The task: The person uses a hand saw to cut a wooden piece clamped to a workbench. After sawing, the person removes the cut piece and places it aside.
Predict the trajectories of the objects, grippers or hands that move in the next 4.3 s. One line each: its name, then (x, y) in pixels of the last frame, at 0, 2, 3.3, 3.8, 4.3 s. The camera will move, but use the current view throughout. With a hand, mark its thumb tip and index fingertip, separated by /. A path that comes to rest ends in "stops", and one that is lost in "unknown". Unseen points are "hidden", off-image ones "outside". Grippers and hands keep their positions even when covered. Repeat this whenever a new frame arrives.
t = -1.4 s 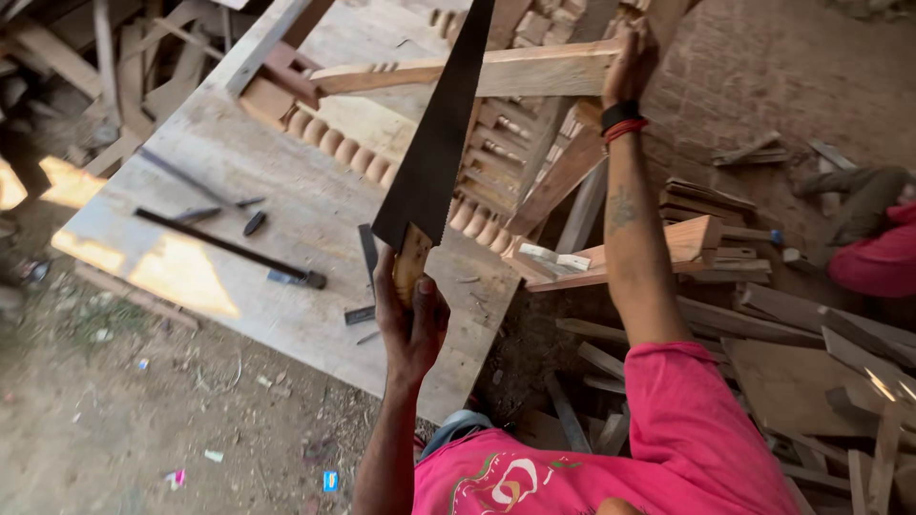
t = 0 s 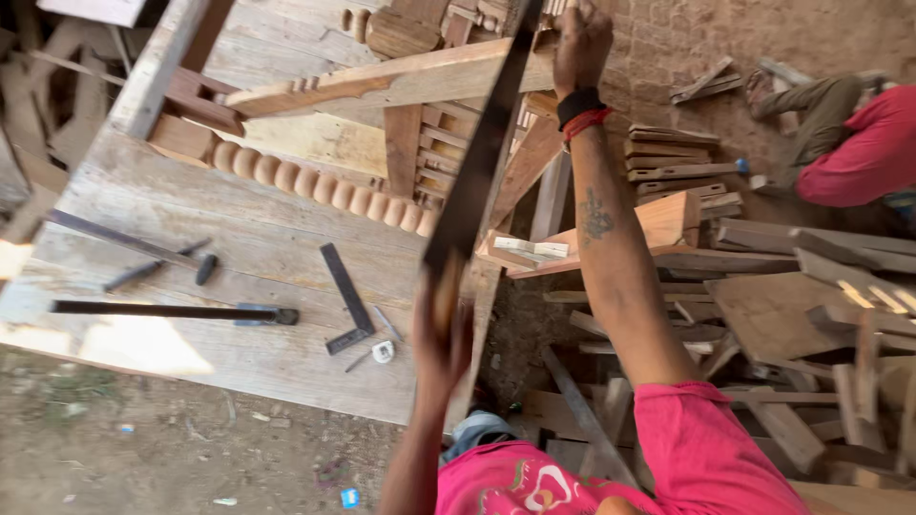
hand saw with wooden handle: (479, 160) (500, 156) (505, 167) (508, 197) hidden
left hand: (459, 305)/(429, 267) (507, 261)/(476, 228) (509, 277)/(480, 249) (529, 232)/(526, 227) (481, 207)/(464, 179)

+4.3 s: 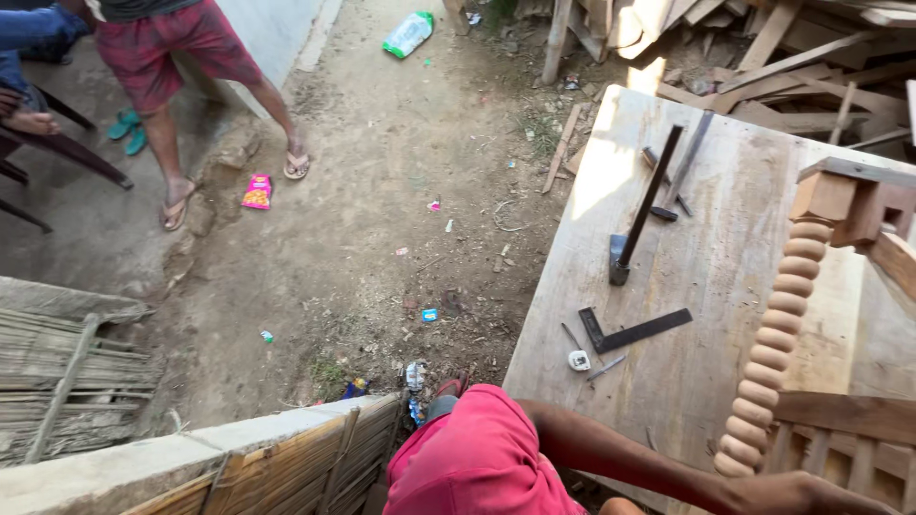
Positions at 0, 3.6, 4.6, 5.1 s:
left hand: outside (617, 513)/(658, 499) outside outside

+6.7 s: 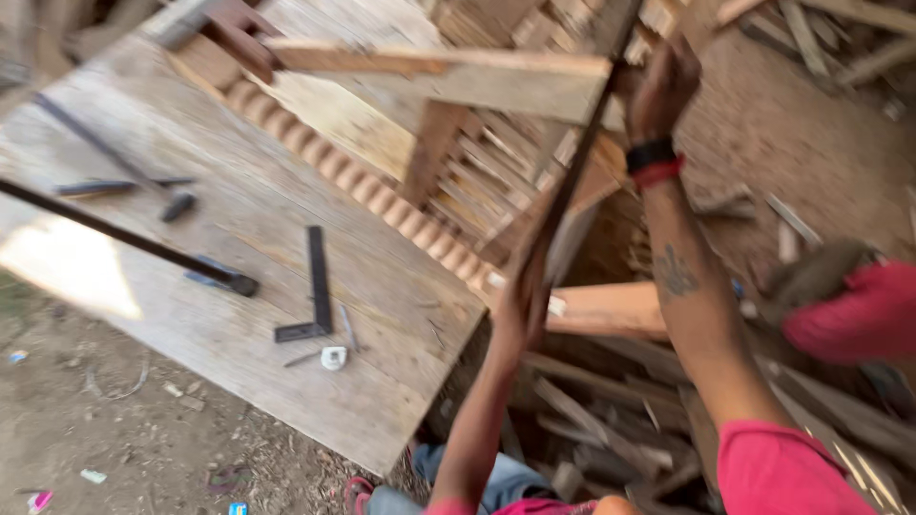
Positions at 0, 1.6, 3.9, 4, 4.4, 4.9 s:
hand saw with wooden handle: (584, 143) (595, 211) (569, 174) (529, 282) (608, 86) (487, 239)
left hand: (548, 271)/(538, 236) (571, 326)/(570, 303) (533, 314)/(518, 281) (502, 394)/(495, 364) (567, 239)/(548, 185) (443, 371)/(429, 347)
right hand: (673, 43)/(665, 75) (706, 21)/(699, 27) (670, 42)/(681, 47) (666, 44)/(692, 36) (670, 36)/(654, 58) (656, 64)/(653, 82)

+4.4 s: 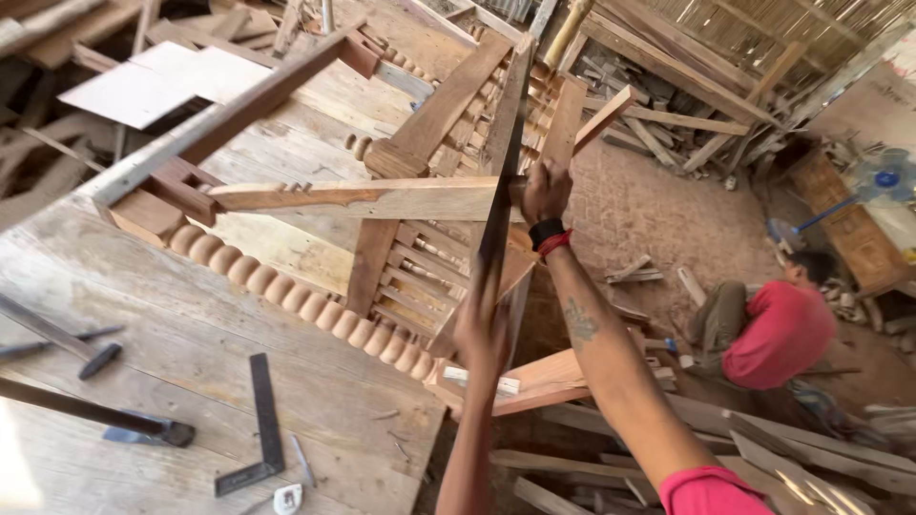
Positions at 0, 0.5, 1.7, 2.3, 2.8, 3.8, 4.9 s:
hand saw with wooden handle: (502, 193) (433, 330) (475, 320) (468, 366) (466, 359) (487, 293) (489, 279)
left hand: (499, 312)/(474, 271) (411, 470)/(393, 446) (470, 404)/(469, 368) (455, 457)/(443, 418) (456, 485)/(449, 448) (484, 427)/(464, 395) (484, 386)/(461, 349)
right hand: (540, 156)/(534, 171) (537, 175)/(539, 187) (539, 173)/(536, 193) (537, 176)/(544, 172) (541, 181)/(536, 201) stops

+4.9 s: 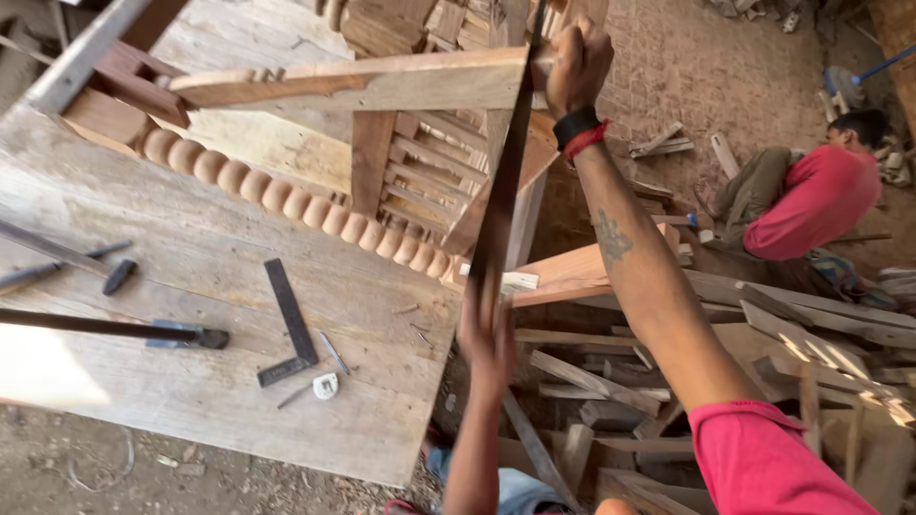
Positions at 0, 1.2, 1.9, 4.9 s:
hand saw with wooden handle: (507, 164) (461, 264) (446, 249) (534, 27)
left hand: (505, 285)/(478, 247) (457, 407)/(436, 384) (412, 411)/(395, 385) (554, 172)/(548, 157)
right hand: (575, 23)/(567, 56) (561, 30)/(550, 52) (497, 141)/(480, 142) outside

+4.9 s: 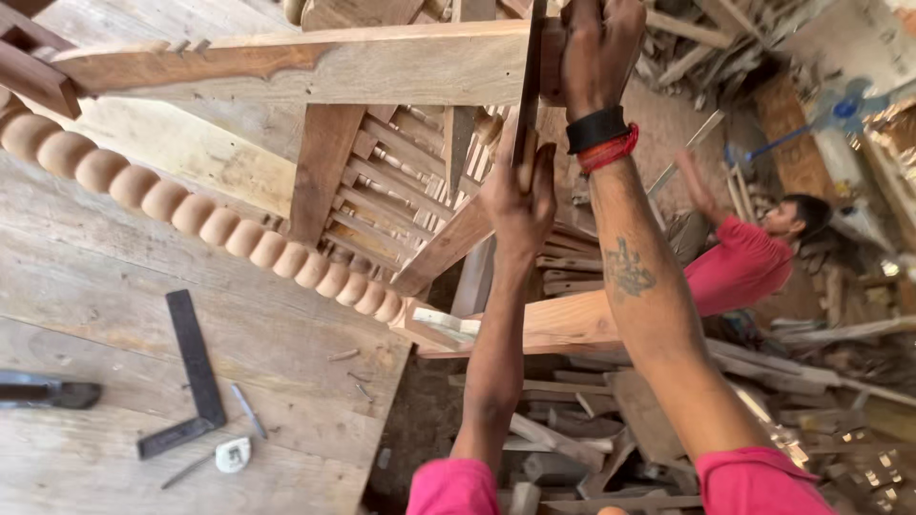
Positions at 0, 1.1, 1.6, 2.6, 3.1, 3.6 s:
hand saw with wooden handle: (534, 57) (506, 209) (509, 224) (504, 214) (497, 273) (490, 255)
left hand: (541, 219)/(536, 202) (501, 403)/(482, 374) (508, 365)/(495, 337) (505, 377)/(482, 338) (507, 373)/(486, 339) (492, 369)/(477, 344)
right hand: outside/(599, 6) (562, 29)/(565, 51) (567, 30)/(576, 52) (561, 21)/(560, 53) (566, 30)/(570, 59) (562, 29)/(562, 53)

